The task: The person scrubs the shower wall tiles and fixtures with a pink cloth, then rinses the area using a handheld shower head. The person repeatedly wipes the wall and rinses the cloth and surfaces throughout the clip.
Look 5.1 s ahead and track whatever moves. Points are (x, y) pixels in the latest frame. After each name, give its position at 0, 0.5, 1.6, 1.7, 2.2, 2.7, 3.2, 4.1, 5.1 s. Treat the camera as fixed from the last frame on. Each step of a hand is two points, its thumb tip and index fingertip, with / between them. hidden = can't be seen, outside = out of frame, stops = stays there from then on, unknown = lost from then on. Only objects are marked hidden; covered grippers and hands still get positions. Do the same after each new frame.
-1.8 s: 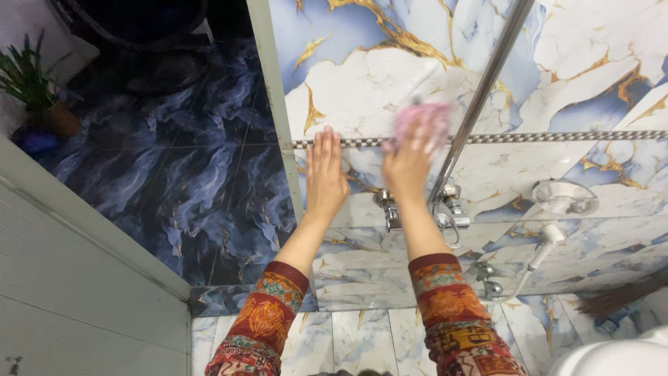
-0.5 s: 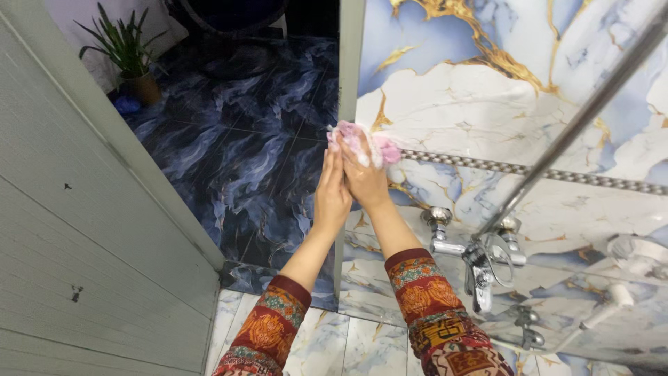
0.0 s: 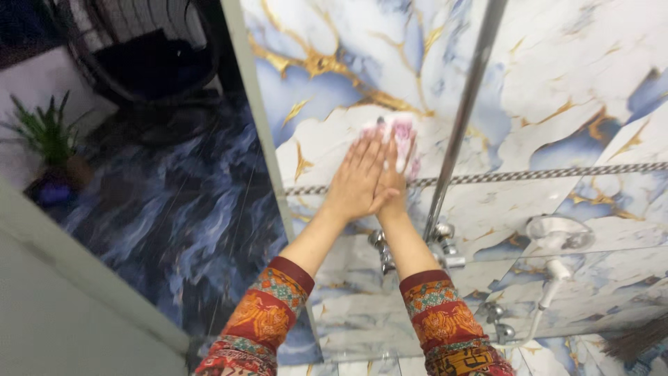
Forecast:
pink cloth: (395, 141) (387, 74) (335, 156) (364, 120) (316, 138) (409, 48) outside outside outside
left hand: (399, 190)/(383, 141) (393, 124)/(365, 66) (340, 205)/(311, 154) (337, 181)/(310, 128) (311, 163)/(271, 123) (341, 98)/(334, 51) outside outside outside
right hand: (368, 161)/(388, 133) (355, 106)/(366, 68) (319, 174)/(308, 158) (344, 131)/(334, 107) (302, 164)/(289, 140) (374, 86)/(382, 36) outside outside outside

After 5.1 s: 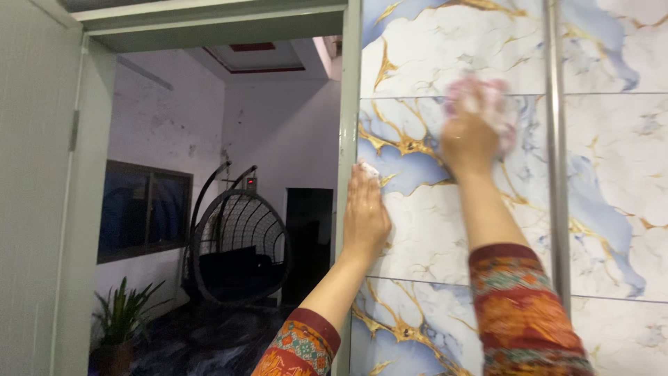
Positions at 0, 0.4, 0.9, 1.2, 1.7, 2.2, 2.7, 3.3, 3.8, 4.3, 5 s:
pink cloth: (480, 110) (421, 176) (398, 210) (504, 222) (410, 305) (424, 306) outside outside outside outside outside
left hand: (376, 197)/(370, 170) (369, 215)/(361, 183) (388, 231)/(368, 200) (408, 265)/(394, 231) (389, 299)/(372, 265) (388, 372)/(372, 326) outside outside outside outside outside
right hand: (455, 108)/(465, 77) (412, 185)/(404, 162) (382, 238)/(377, 207) (484, 239)/(497, 201) (388, 318)/(393, 291) (401, 322)/(409, 294) outside outside outside outside outside

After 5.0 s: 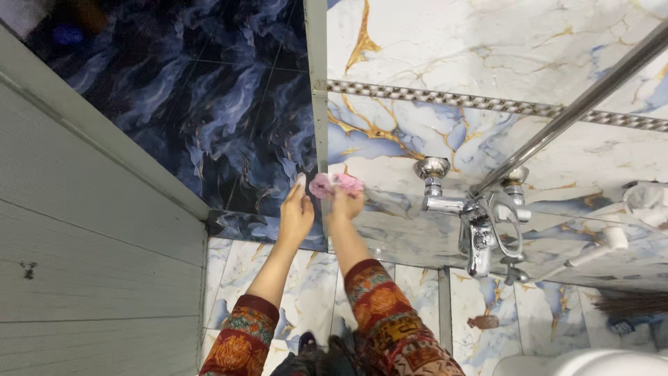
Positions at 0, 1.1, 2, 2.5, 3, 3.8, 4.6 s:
pink cloth: (336, 185) (357, 215) (360, 219) (359, 227) (385, 208) (350, 200) (411, 201)
left hand: (304, 195)/(302, 179) (347, 229)/(350, 211) (357, 233)/(350, 209) (349, 223)/(343, 209) (337, 219)/(337, 206) (311, 203)/(316, 204) (325, 196)/(331, 198)
right hand: (337, 184)/(349, 189) (371, 213)/(378, 191) (369, 223)/(366, 208) (370, 241)/(367, 208) (386, 206)/(400, 200) (358, 195)/(363, 193) (419, 194)/(426, 193)

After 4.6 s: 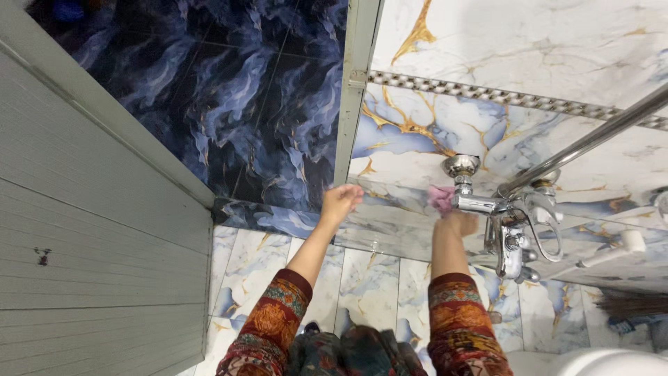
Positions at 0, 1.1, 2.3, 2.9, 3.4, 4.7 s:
pink cloth: (444, 198) (490, 83) (399, 203) (461, 193) (453, 184) (479, 164)
left hand: (356, 189)/(361, 190) (372, 132)/(375, 113) (396, 193)/(395, 185) (418, 190)/(420, 178) (417, 185)/(417, 177) (424, 153)/(429, 154)
right hand: (453, 192)/(460, 191) (475, 80)/(486, 70) (402, 200)/(403, 185) (461, 205)/(466, 207) (420, 199)/(443, 196) (457, 173)/(463, 166)

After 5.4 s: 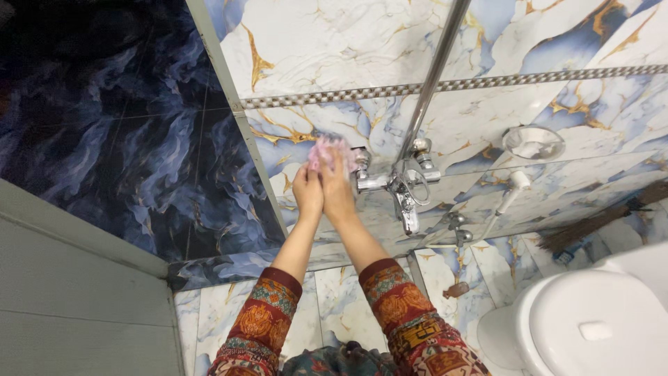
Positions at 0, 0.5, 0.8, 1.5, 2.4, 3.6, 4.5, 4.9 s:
pink cloth: (334, 156) (375, 177) (374, 168) (354, 183) (376, 172) (373, 211) (482, 145) (459, 144)
left hand: (313, 168)/(318, 169) (337, 196)/(337, 188) (337, 196)/(337, 188) (338, 189)/(340, 184) (343, 186)/(345, 181) (352, 197)/(354, 196) (416, 204)/(418, 197) (416, 186)/(409, 178)
right hand: (319, 173)/(319, 152) (362, 184)/(371, 175) (351, 183)/(353, 173) (346, 193)/(349, 177) (361, 180)/(380, 161) (372, 209)/(378, 203) (483, 162)/(483, 136) (448, 164)/(446, 143)

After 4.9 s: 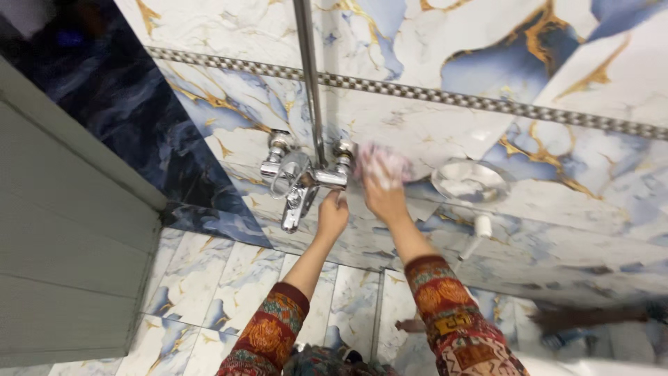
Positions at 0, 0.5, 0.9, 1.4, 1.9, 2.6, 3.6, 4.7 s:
pink cloth: (382, 165) (366, 187) (379, 180) (412, 157) (415, 127) (391, 171) (431, 150) (402, 187)
left hand: (343, 199)/(341, 189) (339, 206)/(338, 199) (344, 204)/(340, 195) (376, 187)/(371, 169) (375, 174)/(366, 157) (386, 174)/(390, 170) (419, 158)/(419, 144) (392, 188)/(395, 184)
right hand: (367, 184)/(363, 159) (345, 204)/(342, 195) (367, 195)/(357, 187) (395, 163)/(398, 139) (400, 141)/(409, 117) (388, 198)/(396, 177) (437, 151)/(444, 151) (408, 194)/(412, 187)

